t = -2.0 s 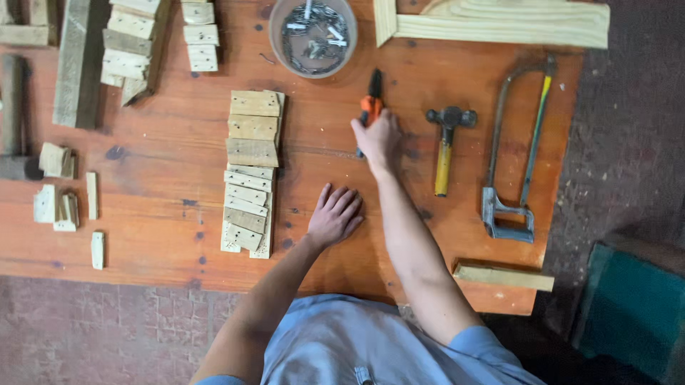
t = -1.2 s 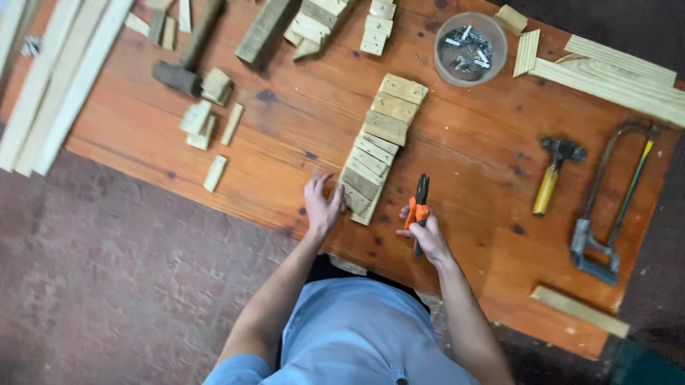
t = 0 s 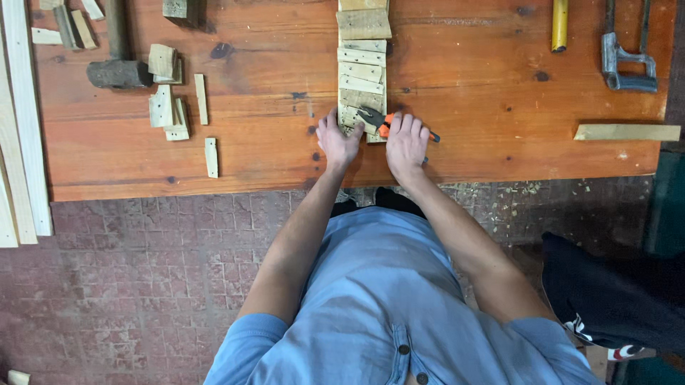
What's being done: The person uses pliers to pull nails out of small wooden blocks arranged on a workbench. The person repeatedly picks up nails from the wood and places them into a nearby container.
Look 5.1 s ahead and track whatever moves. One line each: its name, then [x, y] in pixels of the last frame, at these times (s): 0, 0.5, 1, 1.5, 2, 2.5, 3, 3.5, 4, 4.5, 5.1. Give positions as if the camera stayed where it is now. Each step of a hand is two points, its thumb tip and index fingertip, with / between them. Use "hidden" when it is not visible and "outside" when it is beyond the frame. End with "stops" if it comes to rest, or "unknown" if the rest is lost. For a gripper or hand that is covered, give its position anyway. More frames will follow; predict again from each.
orange-handled pliers: [386, 124] [387, 122] [391, 123] [408, 111] [445, 81] [458, 58] [437, 83] [388, 130] [371, 121] [368, 121] [377, 114]
left hand: [363, 127]/[337, 108] [361, 128]/[336, 109] [377, 111]/[377, 107] [378, 76]/[379, 77] outside outside [344, 48]/[345, 47] [338, 133]/[333, 129] [348, 122]/[341, 118] [349, 121]/[340, 115] [346, 124]/[334, 115]
right hand: [397, 130]/[399, 112] [400, 140]/[400, 117] [392, 142]/[392, 127] [403, 132]/[400, 117] [439, 102]/[435, 88] [456, 77]/[450, 71] [439, 102]/[427, 93] [393, 147]/[398, 120] [379, 144]/[385, 113] [380, 139]/[383, 111] [381, 135]/[387, 115]

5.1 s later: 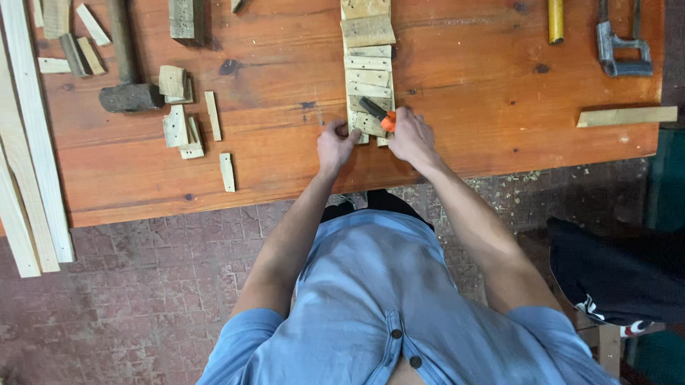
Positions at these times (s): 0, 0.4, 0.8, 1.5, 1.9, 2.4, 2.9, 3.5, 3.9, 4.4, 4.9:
orange-handled pliers: [387, 120] [390, 119] [415, 92] [448, 64] [458, 49] [441, 74] [426, 102] [407, 108] [404, 105] stops
left hand: [358, 132]/[345, 124] [369, 109]/[369, 106] [398, 69]/[400, 71] outside outside [329, 69]/[327, 66] [298, 108]/[302, 105] [373, 111]/[341, 93] stops
right hand: [393, 140]/[398, 120] [393, 139]/[395, 123] [416, 108]/[417, 92] [447, 74]/[446, 69] [459, 61]/[456, 56] [445, 93]/[435, 81] [421, 125]/[413, 105] [417, 125]/[418, 98] [416, 108]/[415, 92] [417, 117]/[413, 96] [414, 119]/[410, 96]

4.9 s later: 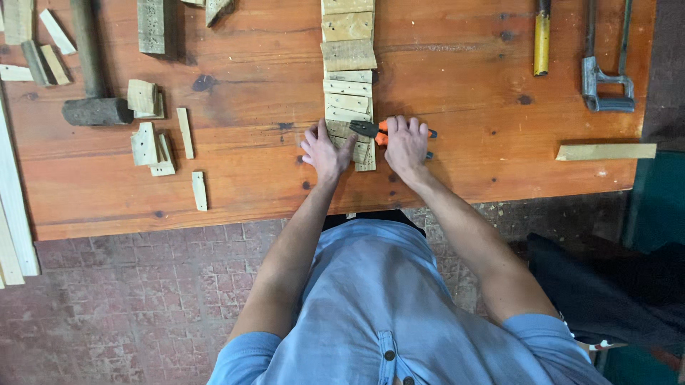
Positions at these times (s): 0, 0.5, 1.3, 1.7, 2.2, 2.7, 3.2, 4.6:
orange-handled pliers: [381, 133] [380, 134] [396, 129] [425, 102] [437, 77] [413, 89] [372, 111] [351, 130]
small metal nail: hidden hidden [384, 107] [404, 39] hidden hidden hidden hidden
left hand: [355, 139]/[325, 119] [355, 141]/[325, 121] [385, 110]/[383, 106] [397, 47]/[398, 46] outside outside [314, 116]/[310, 113] [330, 138]/[325, 131]
right hand: [395, 145]/[391, 122] [391, 135]/[389, 120] [393, 143]/[389, 132] [416, 121]/[412, 116] [433, 93]/[427, 81] [415, 102]/[412, 87] [383, 131]/[376, 98] [358, 130]/[348, 112]

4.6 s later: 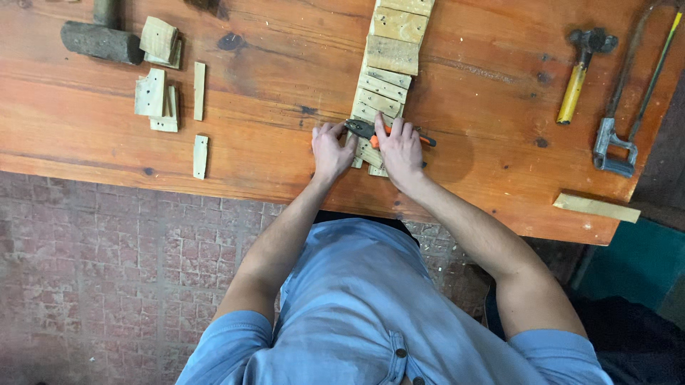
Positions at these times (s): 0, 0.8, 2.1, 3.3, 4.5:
orange-handled pliers: [378, 135] [377, 133] [375, 134] [391, 133] [458, 105]
left hand: [355, 137]/[351, 129] [355, 137]/[350, 128] [354, 138]/[348, 129] [352, 136]/[341, 117] outside
right hand: [385, 136]/[379, 116] [386, 133]/[376, 112] [380, 135]/[374, 114] [395, 151]/[388, 123] [452, 121]/[450, 106]

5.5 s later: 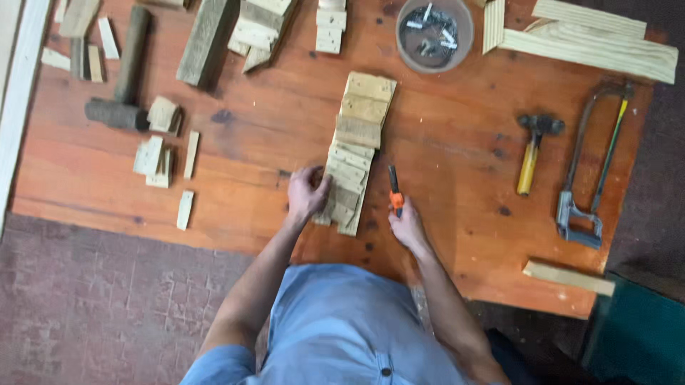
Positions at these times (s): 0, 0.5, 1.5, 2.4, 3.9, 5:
orange-handled pliers: [397, 199] [377, 198] [375, 193] [376, 191] [428, 178] [375, 181]
left hand: [329, 177]/[322, 167] [343, 184]/[327, 167] [345, 182]/[327, 167] [343, 186]/[317, 164] [426, 82]/[425, 80] [314, 166]/[312, 160]
right hand: [394, 213]/[395, 203] [385, 214]/[387, 187] [388, 196]/[388, 186] [382, 208]/[384, 184] [419, 189]/[422, 181] [375, 197]/[375, 178]

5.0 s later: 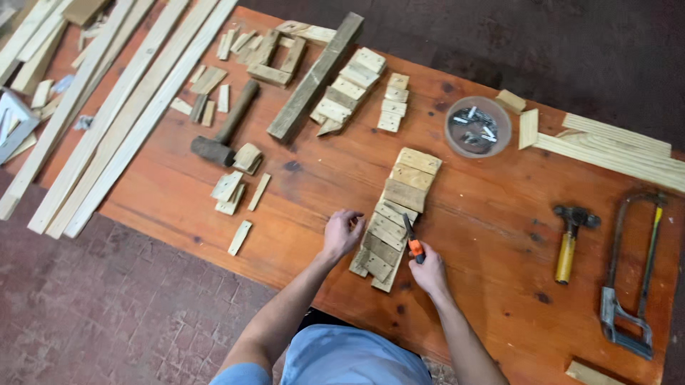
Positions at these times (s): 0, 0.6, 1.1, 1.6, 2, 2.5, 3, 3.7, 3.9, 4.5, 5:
orange-handled pliers: [414, 246] [407, 260] [393, 243] [388, 242] stops
left hand: [364, 221]/[362, 216] [367, 243]/[366, 238] [368, 231]/[368, 228] [367, 233]/[367, 231] [365, 233]/[367, 231] [367, 235]/[367, 232] [367, 237]/[366, 231] [367, 233]/[366, 230] [367, 232]/[367, 230] [366, 234]/[366, 231] [372, 240]/[365, 231]
right hand: [413, 261]/[415, 244] [402, 275]/[409, 260] [402, 259]/[405, 236] [392, 243]/[396, 229] [394, 245]/[395, 229] [402, 256]/[398, 230] [392, 244]/[394, 229] [403, 256]/[396, 230] stops

